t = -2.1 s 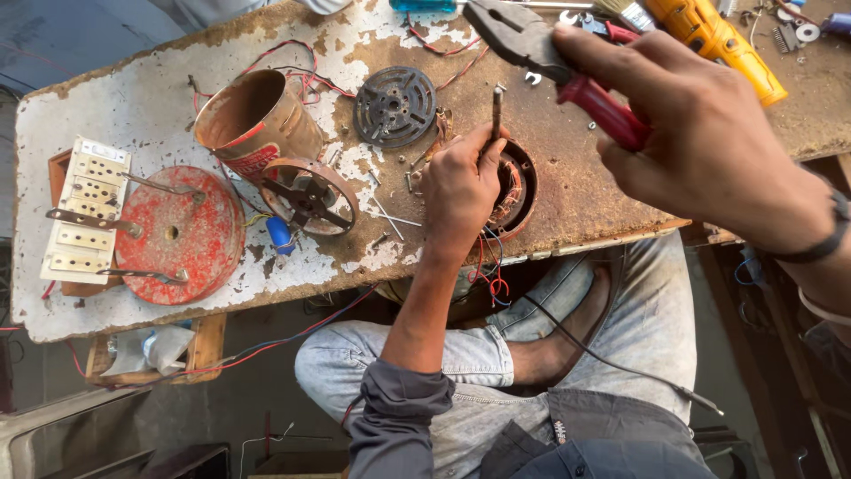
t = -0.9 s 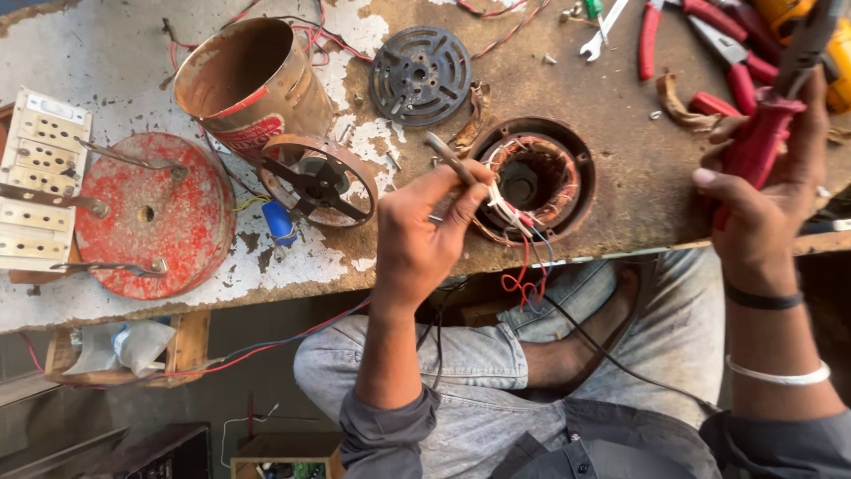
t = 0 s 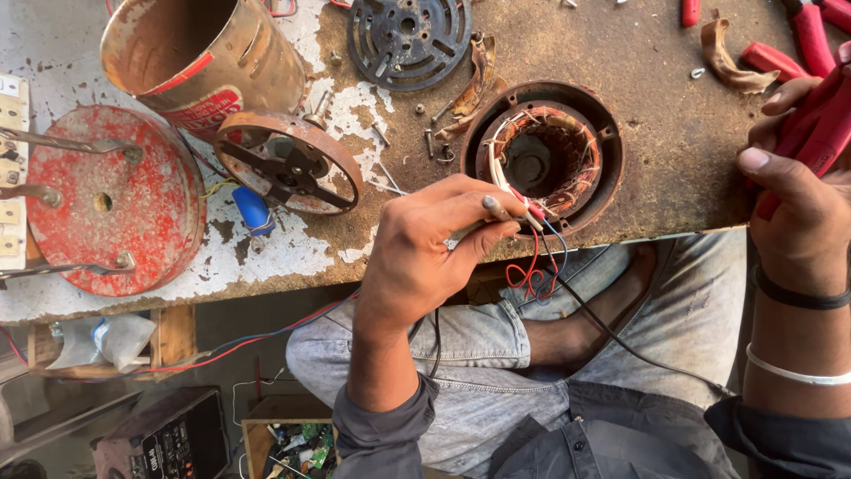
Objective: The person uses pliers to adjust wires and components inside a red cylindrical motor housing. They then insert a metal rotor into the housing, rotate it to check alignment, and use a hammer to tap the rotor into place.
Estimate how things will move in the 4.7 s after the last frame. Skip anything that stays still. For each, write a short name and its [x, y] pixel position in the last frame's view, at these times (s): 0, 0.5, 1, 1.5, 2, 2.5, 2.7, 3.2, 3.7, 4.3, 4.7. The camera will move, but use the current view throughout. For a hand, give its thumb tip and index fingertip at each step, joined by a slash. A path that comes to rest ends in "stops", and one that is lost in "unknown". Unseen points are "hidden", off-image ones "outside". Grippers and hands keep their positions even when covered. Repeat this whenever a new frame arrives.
red-handled combination pliers: [818, 122] [795, 83] [637, 200] [768, 255] [607, 234] [836, 223] [807, 217] [685, 253] outside [745, 298] outside
thin metal punch rod: [503, 213] [530, 216] [544, 243] [533, 234] [517, 237] [582, 228] [591, 230] [600, 237] [609, 243] [610, 249] [588, 240]
left hand: [514, 225]/[520, 204] [532, 226]/[530, 202] [541, 231]/[534, 209] [538, 229]/[532, 204] [532, 223]/[527, 206] [589, 232]/[581, 210] [589, 232]/[577, 208] [589, 231]/[579, 218] [585, 232]/[585, 208] [588, 234]/[585, 209] [584, 230]/[580, 204]
right hand: [756, 175]/[819, 93] [713, 170]/[769, 60] [696, 287]/[571, 175] [687, 313]/[580, 194] [717, 298]/[648, 192] [811, 299]/outside [792, 301]/[844, 162] [782, 322]/[700, 199] [739, 315]/[666, 208] [774, 343]/[758, 222] [731, 343]/[679, 222]

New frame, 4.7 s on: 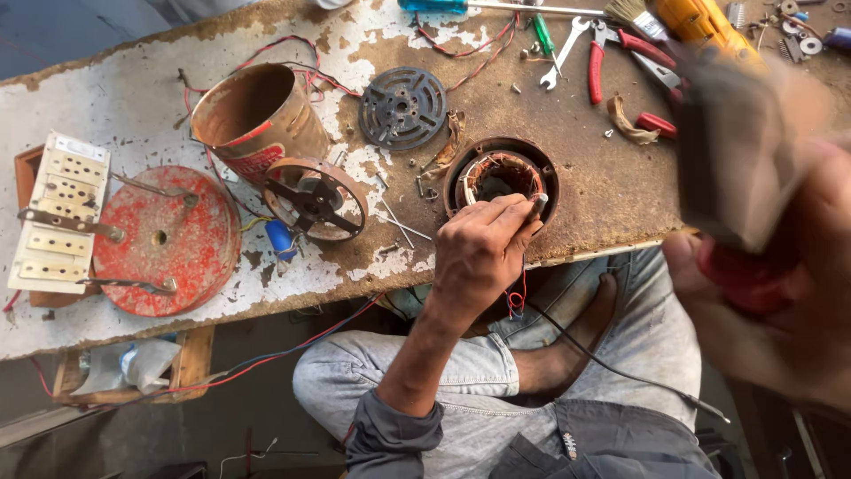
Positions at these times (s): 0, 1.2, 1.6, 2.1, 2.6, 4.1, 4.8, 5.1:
red-handled combination pliers: [738, 206] [658, 117] stops
thin metal punch rod: [536, 208] [385, 192] [429, 180] [420, 191] stops
red motor housing with copper windings and wires: [501, 186] [501, 186] [506, 180] [511, 183] [529, 181] [530, 182] [504, 191] [505, 190]
left hand: [541, 220]/[535, 201] [397, 210]/[382, 216] [413, 200]/[404, 212] [456, 200]/[453, 189] [471, 205]/[462, 176] [466, 217]/[479, 178] [470, 231]/[481, 174] [514, 244]/[495, 182]
right hand: [627, 252]/[566, 160] [588, 190]/[588, 147] [562, 210]/[562, 178] [560, 223]/[566, 180] [576, 231]/[590, 179] [581, 226]/[584, 168] [581, 227]/[583, 178] [583, 236]/[590, 172]

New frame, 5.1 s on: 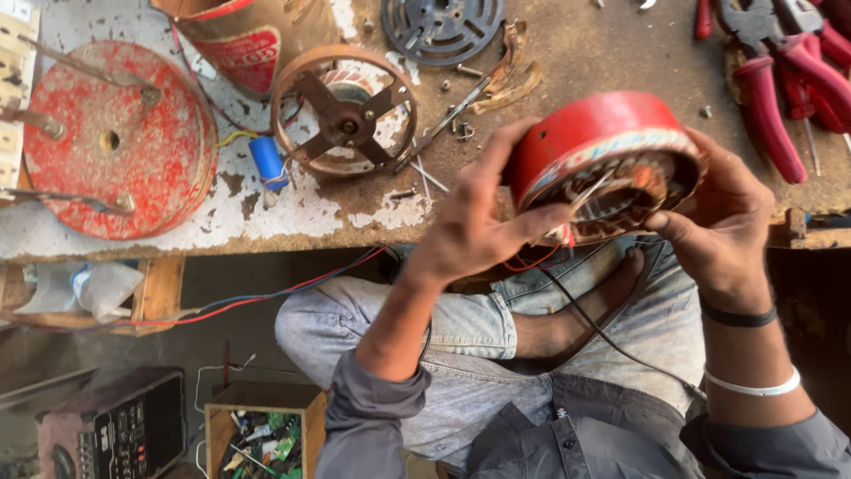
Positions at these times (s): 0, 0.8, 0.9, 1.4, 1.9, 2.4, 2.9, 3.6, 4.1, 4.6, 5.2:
red motor housing with copper windings and wires: [605, 168] [577, 248] [580, 255] [573, 269] [575, 267] [577, 269] [590, 273] [611, 181] [577, 157] [549, 162] [585, 158]
rotor with rusty cross-spoked end cover: [344, 114] [344, 114] [344, 114] [344, 114] [344, 114] [344, 114] [344, 114] [344, 114] [344, 114] [344, 114] [376, 91]
left hand: [566, 221]/[551, 131] [515, 207]/[504, 186] [519, 211]/[505, 196] [518, 218]/[504, 205] [519, 231]/[507, 204] [518, 226]/[491, 229] [522, 223]/[500, 241] [558, 246]/[541, 166] [534, 219]/[503, 135] [330, 125]/[264, 101] [332, 95]/[318, 75]
right hand: [649, 220]/[677, 136] [603, 362]/[575, 368] [602, 373]/[570, 383] [604, 384]/[574, 411] [631, 419]/[613, 427] [616, 363]/[610, 383] [631, 337]/[621, 357] [684, 112]/[646, 118] [690, 137]/[646, 103] [685, 119]/[659, 94] [646, 201]/[668, 137]

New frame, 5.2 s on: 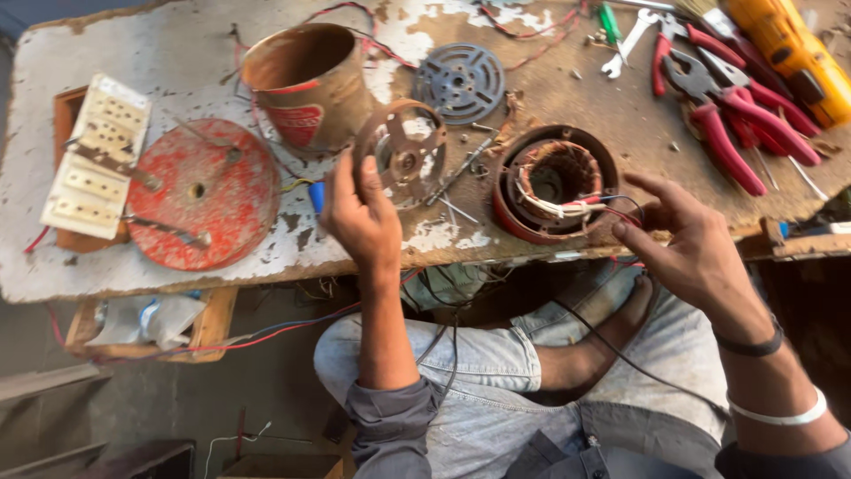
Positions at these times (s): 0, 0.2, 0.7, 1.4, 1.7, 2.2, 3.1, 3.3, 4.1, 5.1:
rotor with rusty cross-spoked end cover: [399, 157] [400, 163] [451, 199] [512, 222] [498, 214] [504, 204] [498, 206] [494, 211] [493, 199] [505, 209]
left hand: [367, 160]/[355, 147] [363, 161]/[357, 151] [397, 213]/[405, 195] [432, 221]/[452, 201] [412, 207]/[444, 192] [415, 194]/[445, 180] [405, 195]/[440, 180] [404, 197]/[439, 181] [410, 184]/[444, 175] [422, 186]/[456, 177]
right hand: [621, 232]/[630, 182] [637, 226]/[634, 197] [595, 270]/[604, 226] [625, 241]/[670, 192] [617, 251]/[629, 201] [603, 237]/[607, 206] [583, 202]/[570, 193] [594, 175]/[588, 177] [580, 177]/[579, 169] [609, 211]/[609, 181]

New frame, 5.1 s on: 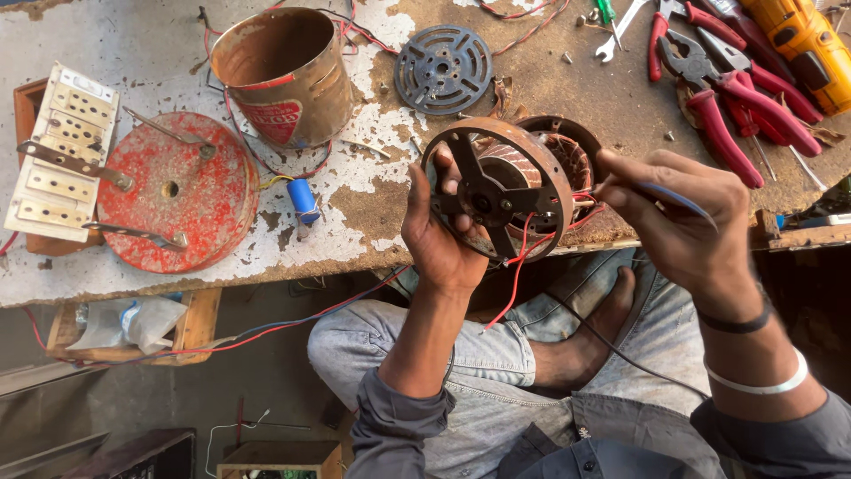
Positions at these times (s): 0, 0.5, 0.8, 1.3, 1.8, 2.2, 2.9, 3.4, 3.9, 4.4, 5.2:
red motor housing with copper windings and wires: [552, 170] [552, 170] [552, 170] [552, 170] [552, 170] [552, 170] [537, 178] [549, 182] [545, 179] [563, 177] [614, 175]
rotor with rusty cross-spoked end cover: [496, 193] [501, 194] [509, 189] [518, 183] [579, 156] [596, 151] [588, 151] [571, 166] [557, 161] [586, 187] [618, 211]
left hand: [409, 171]/[444, 160] [409, 174]/[446, 165] [412, 177]/[448, 163] [421, 180]/[457, 163] [525, 186]/[529, 145] [572, 203]/[568, 133] [521, 177]/[520, 140] [491, 161]/[470, 142] [475, 158]/[474, 124] [526, 186]/[495, 126] [575, 235]/[539, 152]
right hand: [604, 192]/[605, 159] [591, 221]/[568, 201] [625, 213]/[622, 185] [559, 265]/[561, 258] [732, 184]/[740, 113] [587, 247]/[676, 92] [573, 231]/[659, 103] [564, 249]/[635, 113] [564, 249]/[625, 109] [584, 268]/[651, 139] [647, 311]/[700, 208]

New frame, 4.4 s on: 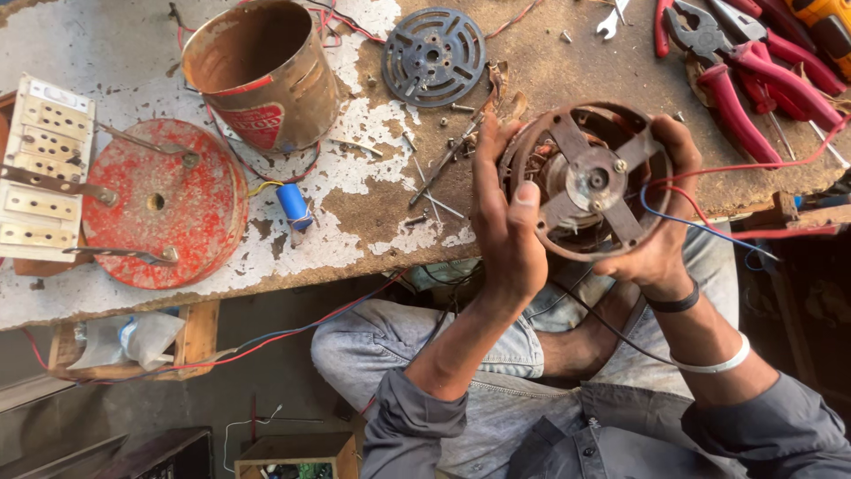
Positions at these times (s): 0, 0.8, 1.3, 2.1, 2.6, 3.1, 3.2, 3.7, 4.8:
red motor housing with copper windings and wires: [565, 180] [626, 186] [622, 174] [613, 168] [612, 160] [612, 162] [608, 159] [599, 162] [572, 168]
rotor with rusty cross-spoked end cover: [593, 182] [627, 214] [644, 219] [636, 212] [631, 206] [625, 205] [619, 200] [614, 202] [593, 203]
left hand: [526, 186]/[491, 119] [579, 244]/[539, 149] [589, 214]/[547, 138] [573, 213]/[529, 148] [571, 206]/[519, 145] [555, 211]/[516, 150] [538, 215]/[511, 147] [554, 209]/[504, 137] [519, 181]/[531, 138]
right hand: [593, 268]/[665, 123] [661, 319]/[720, 211] [629, 260]/[670, 187] [631, 254]/[656, 185] [632, 255]/[665, 179] [624, 256]/[648, 179] [619, 254]/[641, 180] [604, 251]/[637, 178] [622, 243]/[595, 191]

